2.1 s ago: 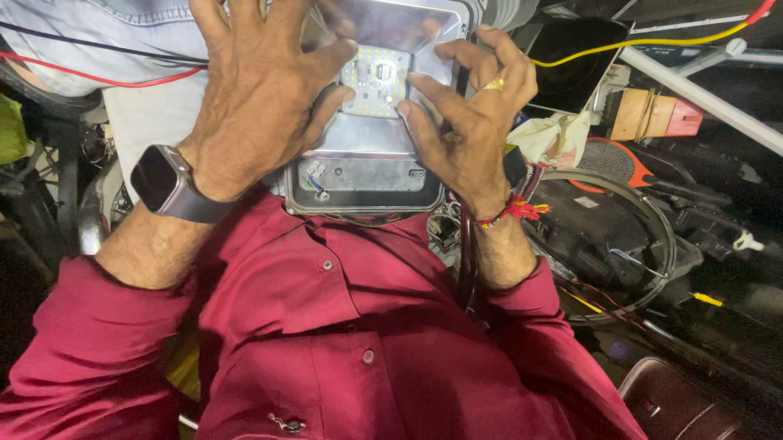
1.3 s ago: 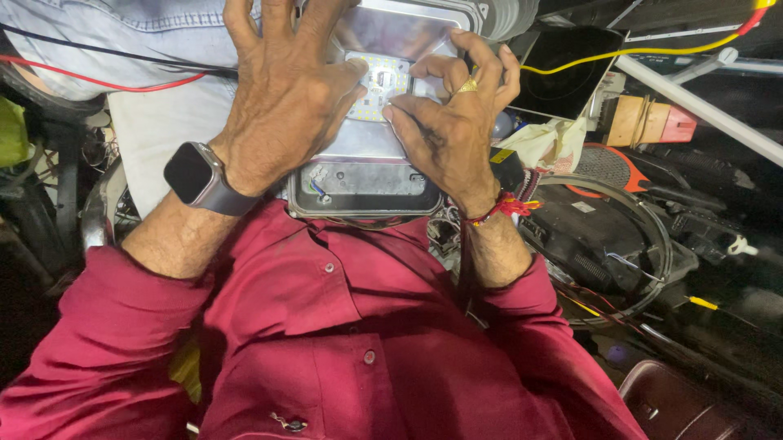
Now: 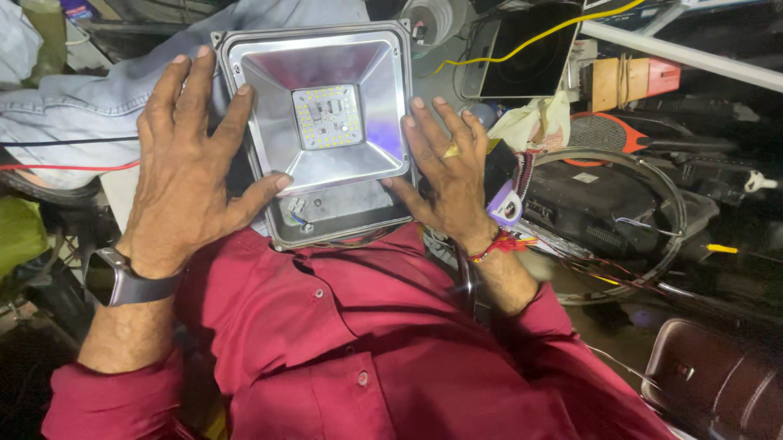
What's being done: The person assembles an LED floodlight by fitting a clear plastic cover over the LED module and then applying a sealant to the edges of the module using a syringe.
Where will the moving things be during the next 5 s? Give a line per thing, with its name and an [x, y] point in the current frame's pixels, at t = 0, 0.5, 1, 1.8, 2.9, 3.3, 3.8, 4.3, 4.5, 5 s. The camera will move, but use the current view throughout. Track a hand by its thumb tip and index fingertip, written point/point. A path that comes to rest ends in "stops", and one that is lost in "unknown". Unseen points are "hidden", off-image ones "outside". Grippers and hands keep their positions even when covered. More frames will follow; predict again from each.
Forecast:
left hand: [283, 180]/[246, 94] [287, 182]/[248, 93] [283, 176]/[252, 90] [282, 177]/[250, 110] [303, 137]/[290, 120] [301, 123]/[295, 124] [301, 129]/[293, 129] [308, 126]/[297, 124] stops
right hand: [385, 179]/[405, 121] [398, 178]/[388, 159] [397, 178]/[389, 161] [396, 175]/[389, 156] [363, 143]/[364, 130] [348, 136]/[351, 122] stops

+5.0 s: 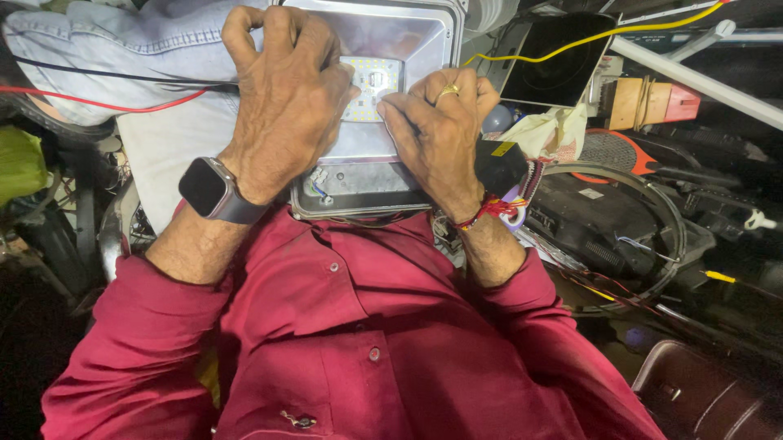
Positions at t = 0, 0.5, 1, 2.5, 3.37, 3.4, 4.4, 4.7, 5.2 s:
left hand: [347, 99]/[333, 90] [345, 99]/[333, 92] [348, 98]/[335, 86] [345, 94]/[336, 86] [295, 84]/[300, 69] [291, 84]/[298, 70] [349, 94]/[336, 92] [351, 95]/[339, 91] [354, 100]/[338, 90]
right hand: [382, 109]/[390, 99] [382, 109]/[389, 99] [383, 110]/[390, 100] [381, 111]/[389, 98] [434, 125]/[447, 113] [433, 127]/[446, 115] [386, 115]/[390, 101] [386, 114]/[392, 101] [414, 111]/[429, 99]

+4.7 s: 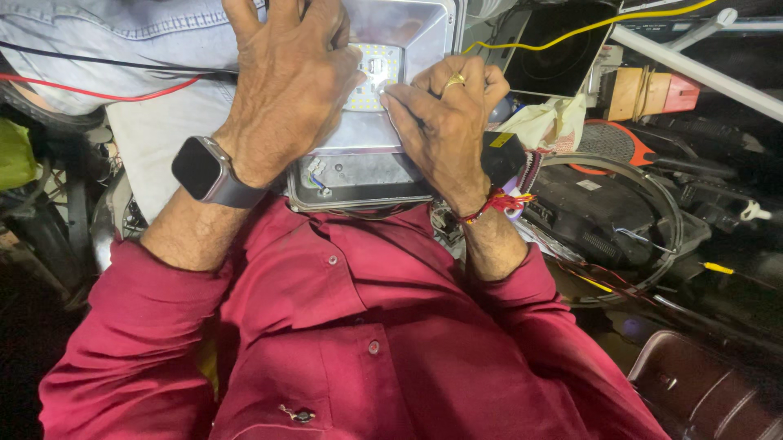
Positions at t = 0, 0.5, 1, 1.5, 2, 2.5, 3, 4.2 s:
grey metal floodlight housing: [368, 98] [368, 98] [368, 98] [368, 98] [368, 98] [366, 99] [364, 93] [335, 69]
white square LED board: [371, 77] [371, 78] [371, 77] [371, 78] [346, 61] stops
left hand: [349, 82]/[338, 78] [353, 87]/[336, 77] [346, 83]/[336, 79] [351, 81]/[338, 73] [282, 94]/[286, 64] [314, 168]/[282, 76] [315, 170]/[280, 72] [345, 170]/[319, 107]
right hand: [386, 102]/[392, 89] [414, 99]/[429, 86] [378, 104]/[388, 86] [378, 102]/[388, 84] [427, 121]/[451, 90] [402, 167]/[438, 118] [401, 162]/[434, 117] [382, 164]/[403, 121]

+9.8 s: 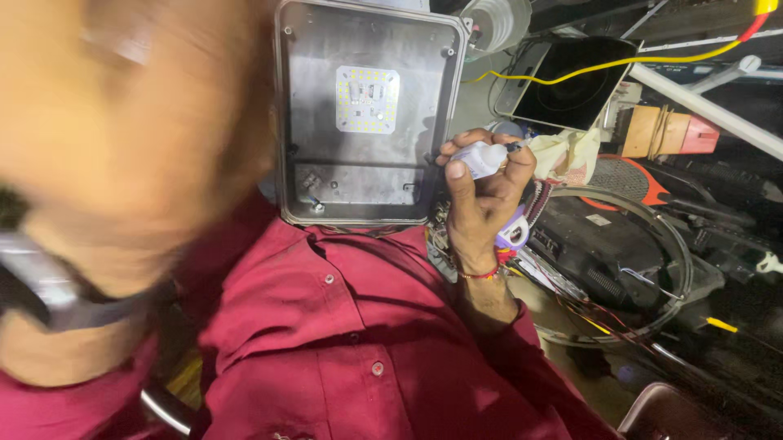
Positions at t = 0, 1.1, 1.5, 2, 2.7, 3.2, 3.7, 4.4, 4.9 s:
small white glue bottle: [482, 159] [471, 123] [457, 108] [455, 109] [454, 107] [457, 106] [463, 107] [490, 118] [475, 121]
left hand: [337, 127]/[289, 52] [380, 179]/[377, 104] [369, 178]/[380, 98] [374, 172]/[384, 94] [374, 171]/[386, 95] [375, 170]/[387, 95] [376, 169]/[388, 95] [377, 174]/[376, 93] [423, 173]/[410, 94]
right hand: [452, 165]/[498, 137] [447, 130]/[480, 101] [444, 120]/[470, 99] [441, 122]/[468, 101] [440, 119]/[464, 97] [442, 116]/[465, 93] [451, 121]/[477, 97] [467, 135]/[494, 101] [448, 141]/[478, 106]

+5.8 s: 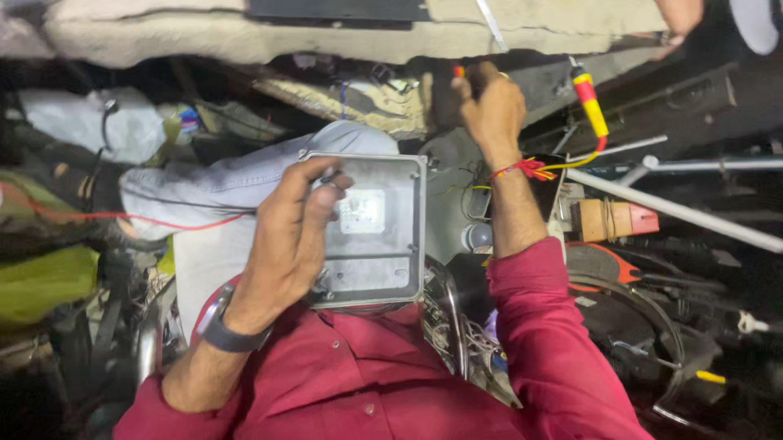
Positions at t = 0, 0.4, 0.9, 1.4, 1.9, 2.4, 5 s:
small white glue bottle: [323, 182] [334, 182] [384, 214] [444, 228] [474, 254] [491, 256] [367, 190]
red and yellow handled cutting pliers: [461, 77] [517, 105] [483, 381] [485, 392] [531, 272] [531, 275] hidden
left hand: [328, 190]/[334, 168] [342, 184]/[357, 164] [410, 209]/[426, 188] [468, 230]/[473, 214] [498, 255]/[503, 235] [501, 268]/[509, 246] [390, 191]/[380, 180]
right hand: [453, 73]/[473, 71] [542, 117]/[545, 109] [513, 397]/[451, 323] [479, 428]/[462, 336] [496, 293]/[549, 239] [495, 296]/[543, 239] [492, 105]/[509, 109]

